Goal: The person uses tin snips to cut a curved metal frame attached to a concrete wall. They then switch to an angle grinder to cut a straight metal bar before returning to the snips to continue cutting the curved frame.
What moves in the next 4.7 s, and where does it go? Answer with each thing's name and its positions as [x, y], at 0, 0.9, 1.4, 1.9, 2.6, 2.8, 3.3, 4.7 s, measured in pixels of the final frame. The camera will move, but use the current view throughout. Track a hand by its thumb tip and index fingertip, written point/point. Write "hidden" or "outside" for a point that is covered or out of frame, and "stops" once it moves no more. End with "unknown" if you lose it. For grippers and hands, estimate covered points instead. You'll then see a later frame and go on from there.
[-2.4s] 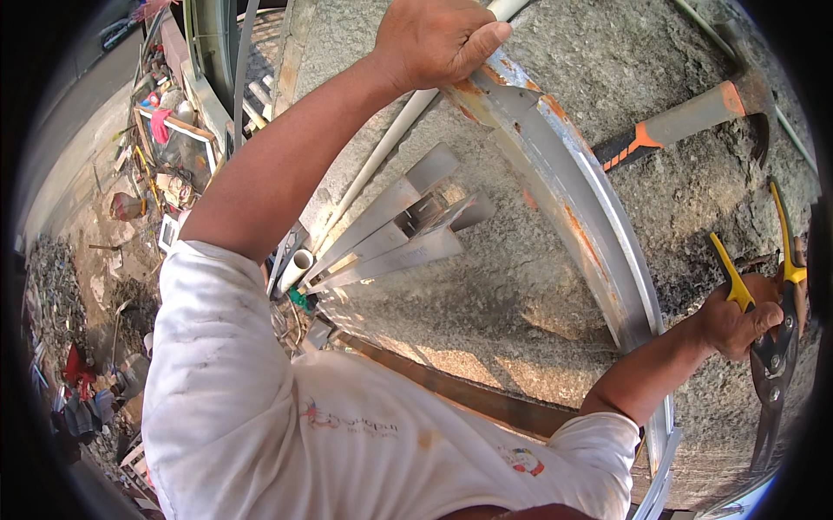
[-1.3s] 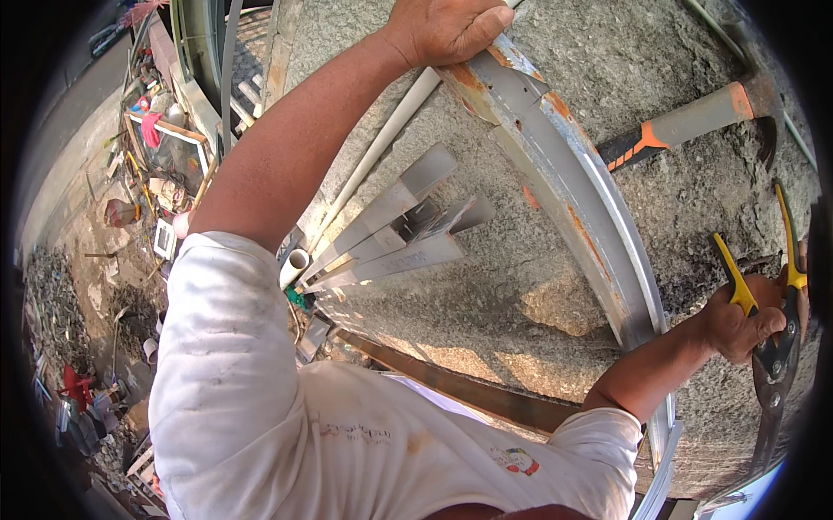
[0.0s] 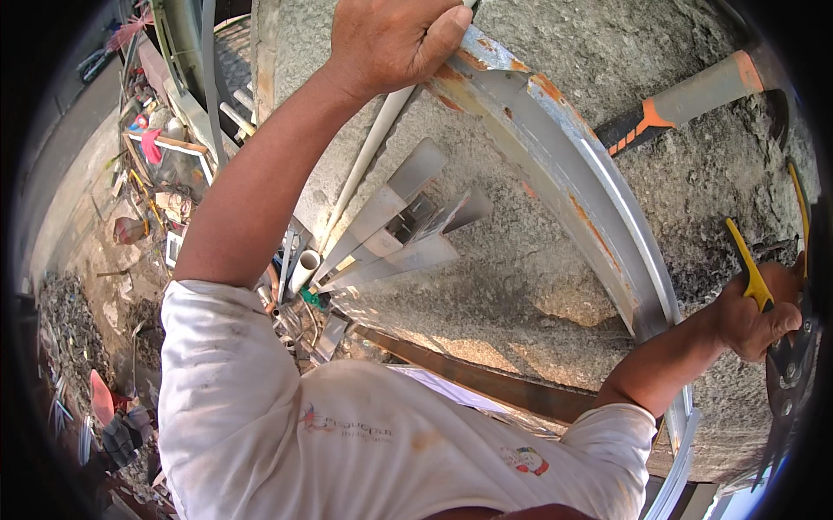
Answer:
left hand: [469, 9]/[442, 18] [460, 11]/[440, 26] [475, 12]/[444, 32] [494, 7]/[444, 19] [480, 19]/[440, 23] [498, 87]/[439, 61] [475, 25]/[439, 29] outside
right hand: [777, 267]/[793, 292] [772, 261]/[780, 316] [776, 262]/[781, 314] [782, 279]/[781, 310] [774, 253]/[790, 299] [771, 267]/[784, 302] [774, 256]/[785, 296] [794, 310]/[807, 288]

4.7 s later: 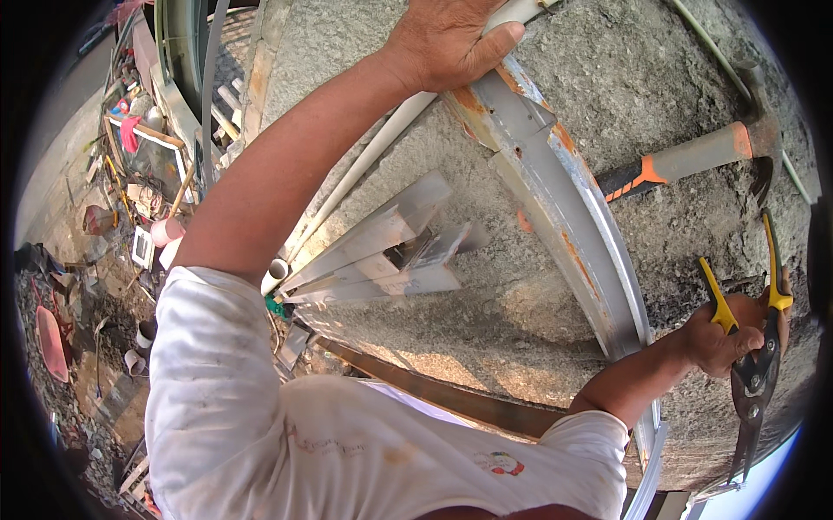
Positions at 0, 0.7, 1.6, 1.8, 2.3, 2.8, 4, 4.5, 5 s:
yellow-handled tin snips: [755, 357] [756, 355] [754, 361] [754, 359] [757, 348] [703, 419] [300, 384] [254, 392] [203, 441]
left hand: [509, 24]/outside [517, 31]/outside [511, 29]/outside [512, 26]/outside [303, 134]/[288, 101] [305, 288]/[285, 249] [313, 407]/[296, 390] [270, 406]/[262, 399] [220, 450]/[215, 452]
right hand: [761, 335]/[774, 315] [765, 335]/[779, 305] [758, 321]/[765, 321] [758, 308]/[766, 316] [752, 281]/[764, 311] [708, 447]/[748, 391] [316, 355]/[331, 330] [372, 276]/[413, 273] [378, 264]/[399, 251]

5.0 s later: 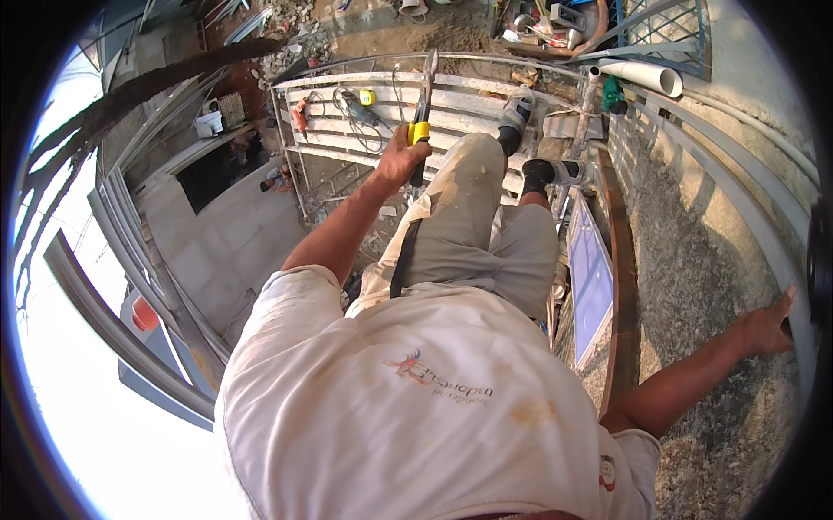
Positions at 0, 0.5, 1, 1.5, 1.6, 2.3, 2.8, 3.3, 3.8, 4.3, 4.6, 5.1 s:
yellow-handled tin snips: [420, 122] [411, 118] [360, 128] [406, 123] [422, 120] [434, 117] [434, 117] [434, 117] [434, 117] [434, 117] [434, 117] hidden
teal angle grinder: [359, 110] [359, 110] [359, 110] [359, 110] [359, 110] [359, 110] [360, 112] [335, 109] [309, 70] [352, 43] [391, 75] [422, 101]
left hand: [430, 149]/[420, 141] [412, 149]/[402, 135] [365, 149]/[356, 150] [417, 141]/[399, 139] [433, 138]/[415, 136] [423, 114]/[405, 121] [380, 118]/[370, 126] [354, 120]/[354, 119] [330, 100]/[337, 85] [366, 107]/[395, 68] [387, 139]/[427, 103] [400, 148]/[451, 135]
right hand: [790, 293]/[798, 311] [784, 329]/[797, 343] [728, 259]/[739, 292] [507, 146]/[520, 131] [538, 154]/[552, 144] [530, 127]/[540, 119] [549, 130]/[557, 123] [526, 130]/[536, 120] [481, 140]/[494, 126] [369, 97]/[411, 70] [393, 111]/[428, 84] [410, 109]/[463, 124]

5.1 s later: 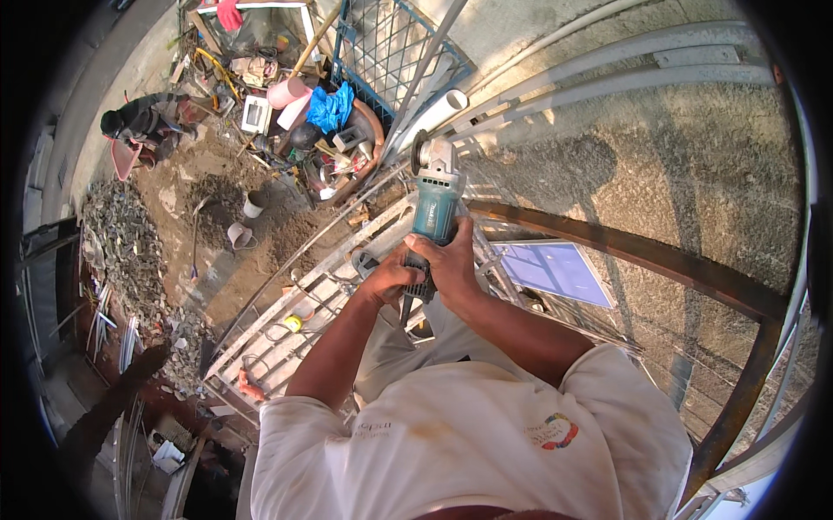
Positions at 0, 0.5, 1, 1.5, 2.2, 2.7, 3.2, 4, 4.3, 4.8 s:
teal angle grinder: [433, 211] [441, 229] [466, 224] [522, 205] hidden hidden hidden hidden [697, 5] [212, 225]
left hand: [420, 277]/[432, 244] [416, 297]/[437, 257] [448, 288]/[452, 255] [491, 260]/[497, 220] [760, 116]/[748, 94] [760, 80]/[746, 64] [762, 71]/[745, 57] [758, 66]/[741, 50] [673, 55]/[658, 22] [240, 273]/[229, 255]
right hand: [410, 238]/[441, 222] [409, 266]/[450, 242] [438, 252]/[456, 235] [506, 235]/[517, 215] [580, 227]/[588, 215] [572, 259]/[581, 248] [574, 264]/[582, 254] [573, 267]/[581, 257] [575, 264]/[583, 253] [524, 273]/[528, 258]

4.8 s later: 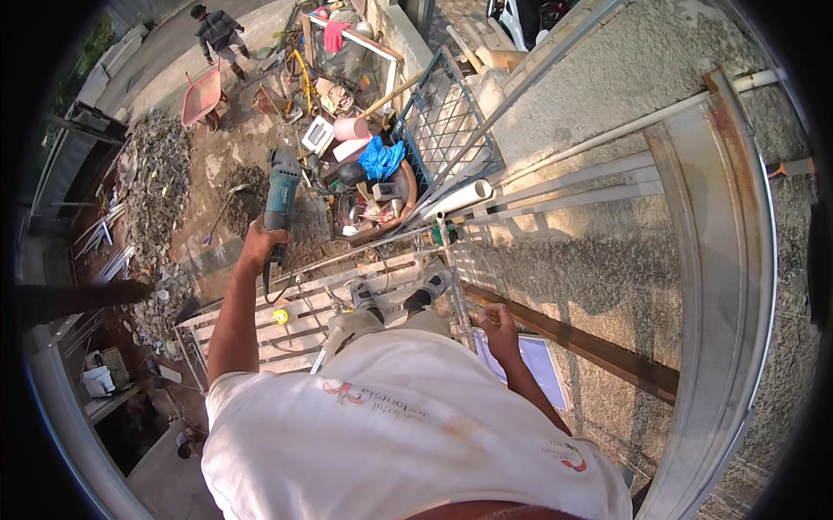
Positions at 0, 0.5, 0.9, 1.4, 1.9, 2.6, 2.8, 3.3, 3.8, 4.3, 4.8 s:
yellow-handled tin snips: hidden [343, 312] [343, 312] [343, 312] [343, 312] [343, 312] [345, 310] [346, 329] [341, 287] [410, 263] [472, 260]
teal angle grinder: [280, 195] [239, 411] [292, 395] [310, 330] [307, 332] [309, 338] [309, 338] [309, 338] [309, 338] [309, 338] hidden
left hand: [284, 235]/[279, 222] [256, 425]/[245, 431] [308, 410]/[297, 415] [323, 347]/[311, 348] [321, 346]/[307, 346] [362, 316]/[344, 328] [362, 316]/[345, 328] [347, 339]/[343, 342] [339, 300]/[335, 305] [389, 258]/[403, 278] [459, 255]/[451, 259]
right hand: [479, 317]/[486, 309] [463, 354]/[472, 356] [469, 317]/[476, 316] [463, 287]/[466, 286] [447, 288]/[450, 287] [447, 293]/[449, 292] [447, 287]/[450, 287] [436, 300]/[441, 300] [426, 297]/[438, 288] [406, 273]/[403, 269] [442, 270]/[454, 243]

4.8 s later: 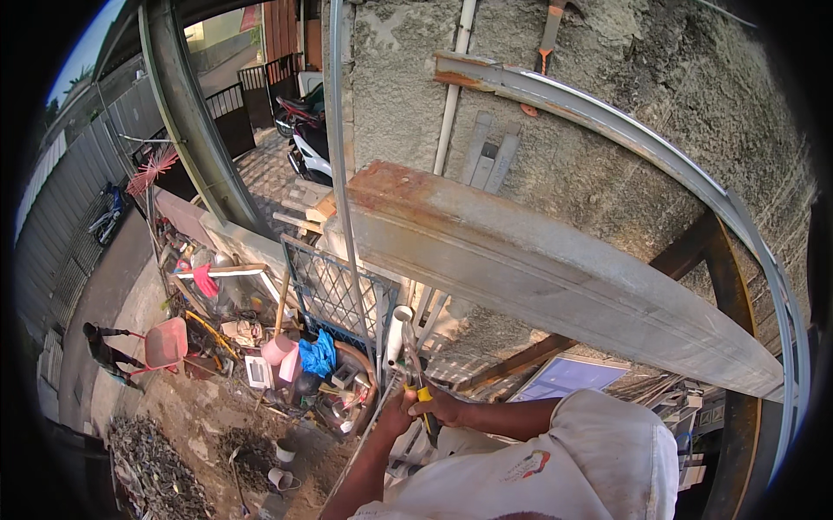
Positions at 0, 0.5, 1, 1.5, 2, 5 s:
yellow-handled tin snips: [422, 387] [459, 382] [465, 373] [472, 363] [497, 349] hidden
left hand: [411, 392]/[413, 396] [381, 383]/[296, 304] [573, 316]/[501, 212] [561, 298]/[515, 210] [564, 285]/[525, 205] [406, 351]/[398, 353]
right hand: [410, 412]/[402, 386] [452, 390]/[444, 373] [444, 365]/[440, 346] [467, 387]/[466, 364] [489, 373]/[494, 345] unknown

